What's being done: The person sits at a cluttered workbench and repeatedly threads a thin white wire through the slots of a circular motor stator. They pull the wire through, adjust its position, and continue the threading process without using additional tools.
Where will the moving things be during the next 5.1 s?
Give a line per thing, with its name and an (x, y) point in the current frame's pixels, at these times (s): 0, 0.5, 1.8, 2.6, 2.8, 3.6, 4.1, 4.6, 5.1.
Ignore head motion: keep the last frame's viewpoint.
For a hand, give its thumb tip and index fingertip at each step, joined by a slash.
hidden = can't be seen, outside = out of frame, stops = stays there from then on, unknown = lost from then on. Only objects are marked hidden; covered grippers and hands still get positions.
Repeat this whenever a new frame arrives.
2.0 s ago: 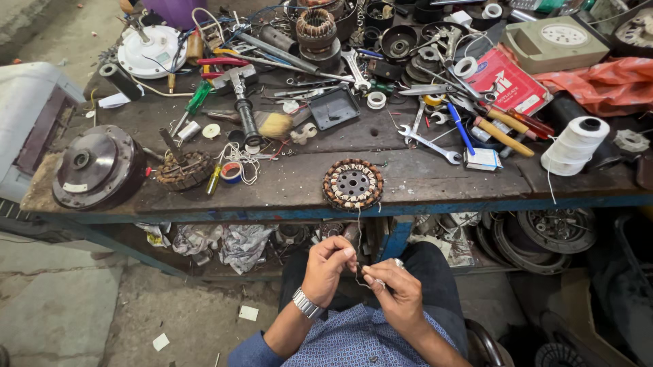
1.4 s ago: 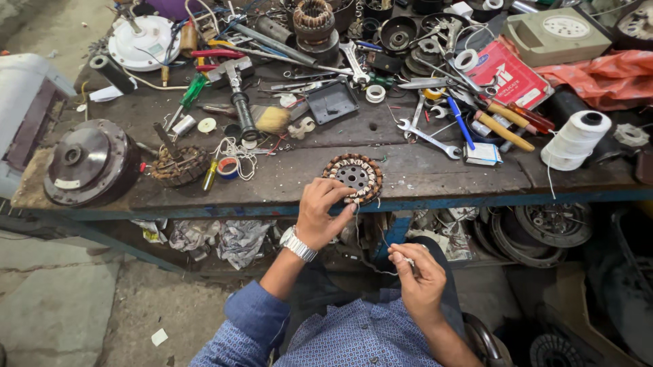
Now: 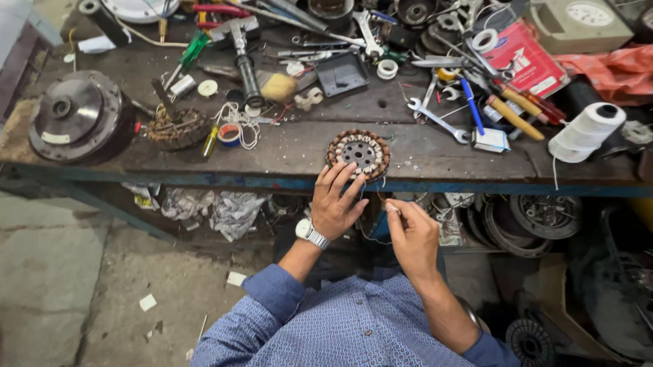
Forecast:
thin white wire: (367, 234) (368, 231) (375, 191) (372, 200) (376, 193) (376, 205) (374, 211) (372, 207) (370, 200)
right hand: (390, 206)/(389, 200) (382, 203)/(382, 199) (377, 194)/(383, 199) (371, 203)/(378, 208) (377, 198)/(384, 205) (371, 192)/(377, 197) (369, 199)/(374, 203) (368, 194)/(375, 201) (366, 190)/(372, 193)

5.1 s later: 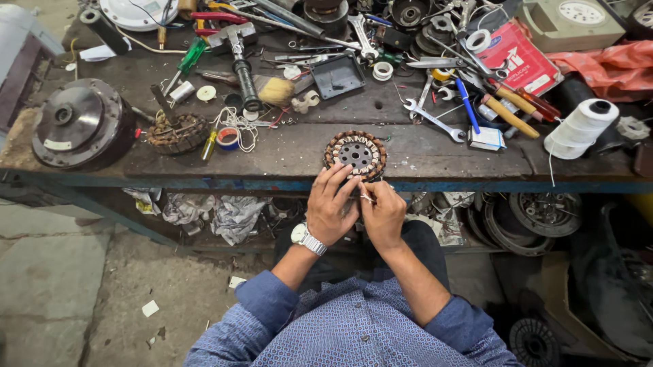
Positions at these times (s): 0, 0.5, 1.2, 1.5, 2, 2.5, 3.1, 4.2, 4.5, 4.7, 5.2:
thin white wire: (364, 196) (366, 196) (363, 195) (365, 191) (361, 202) (351, 192) (394, 217) (367, 215) (362, 213) (369, 211) (372, 211)
left hand: (355, 201)/(357, 175) (358, 171)/(356, 166) (365, 168)/(360, 165) (360, 163)/(357, 162) (361, 168)/(356, 169) (329, 147)/(332, 152) (339, 276)/(337, 276) (353, 178)/(352, 174) (348, 180)/(349, 172) (349, 181)/(349, 174) (353, 179)/(350, 171)
right hand: (361, 187)/(366, 189) (359, 186)/(367, 189) (363, 194)/(366, 189) (361, 197)/(370, 185) (356, 213)/(360, 213) (366, 271)/(377, 248) (457, 265)/(430, 229) (387, 236)/(378, 232) (368, 244)/(367, 240) (367, 242)/(372, 233) (385, 231)/(378, 233)

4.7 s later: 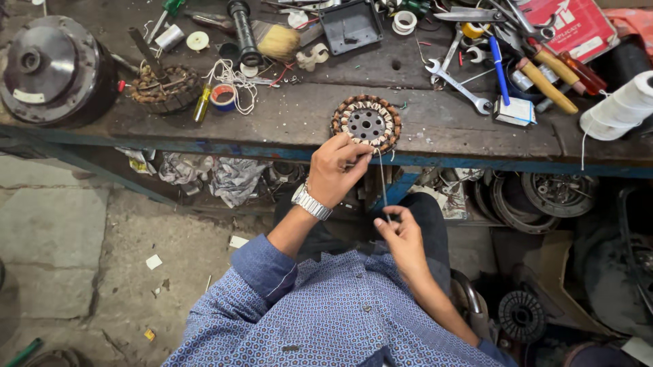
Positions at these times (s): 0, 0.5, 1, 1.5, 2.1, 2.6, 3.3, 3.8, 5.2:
thin white wire: (384, 190) (387, 191) (404, 181) (375, 185) (371, 182) (374, 185) (373, 179) (378, 169) (380, 185)
left hand: (367, 158)/(368, 150) (372, 155)/(369, 146) (371, 154)/(367, 149) (366, 156)/(369, 146) (366, 155)/(370, 145) (364, 154)/(368, 146) (371, 153)/(369, 150) (379, 149)/(374, 148) (378, 154)/(376, 149)
right hand: (377, 220)/(383, 211) (398, 211)/(390, 212) (432, 212)/(423, 208) (397, 196)/(387, 203) (394, 180)/(387, 188) (406, 172)/(398, 180) (387, 181)/(378, 186) (381, 188)/(372, 190) (371, 201)/(371, 198)

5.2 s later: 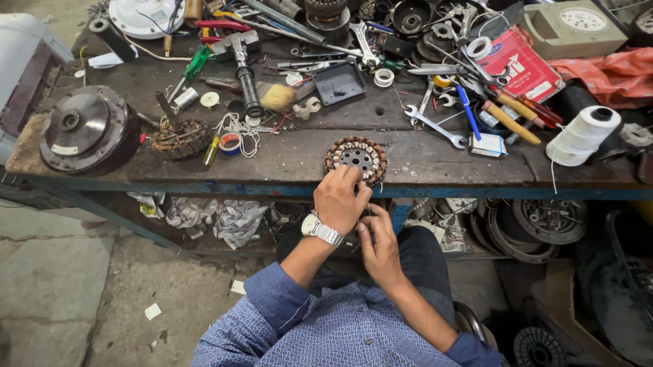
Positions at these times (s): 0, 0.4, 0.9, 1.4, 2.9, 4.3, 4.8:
thin white wire: (367, 210) (367, 205) (371, 208) (360, 218) (370, 231) (349, 207) (355, 234)
left hand: (362, 183)/(361, 179) (357, 189)/(364, 183) (381, 238)/(380, 231) (365, 242)/(361, 246) (356, 184)/(355, 179) (345, 179)/(346, 173) (338, 219)/(327, 202)
right hand: (361, 225)/(361, 223) (369, 225)/(366, 228) (383, 248)/(381, 245) (385, 267)/(385, 270) (390, 262)/(389, 254) (360, 223)/(363, 220) (357, 270)/(363, 280)

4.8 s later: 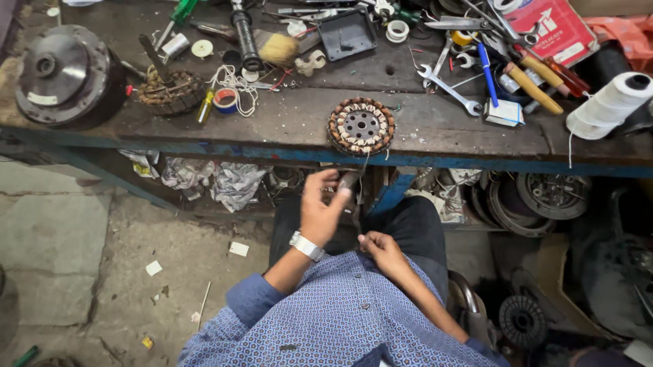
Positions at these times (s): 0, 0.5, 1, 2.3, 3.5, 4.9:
thin white wire: (359, 204) (391, 232) (375, 223) (357, 188) (373, 207) (358, 200)
left hand: (347, 190)/(335, 171) (381, 236)/(374, 250) (361, 227)/(356, 222) (367, 220)/(365, 218) (372, 199)/(371, 197) (349, 108)/(341, 105)
right hand: (359, 240)/(364, 250) (435, 207)/(432, 217) (423, 217)/(418, 210) (392, 217)/(385, 206) (395, 200)/(396, 199) (401, 171)/(405, 170)

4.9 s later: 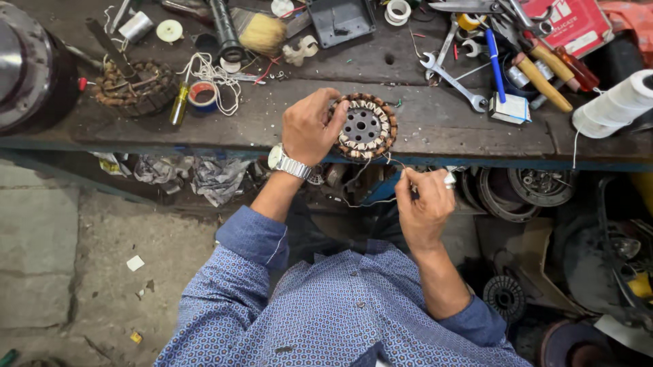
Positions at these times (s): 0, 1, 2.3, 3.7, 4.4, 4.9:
thin white wire: (357, 205) (347, 190) (356, 185) (370, 212) (365, 206) (356, 199)
left hand: (347, 104)/(338, 101) (347, 104)/(336, 108) (346, 103)/(336, 112) (378, 163)/(376, 159) (347, 127)/(340, 118) (309, 99)/(295, 77)
right hand: (403, 173)/(409, 173) (400, 165)/(402, 162) (393, 155)/(394, 149) (395, 177)/(396, 174) (403, 163)/(402, 161) (399, 152)/(398, 153)

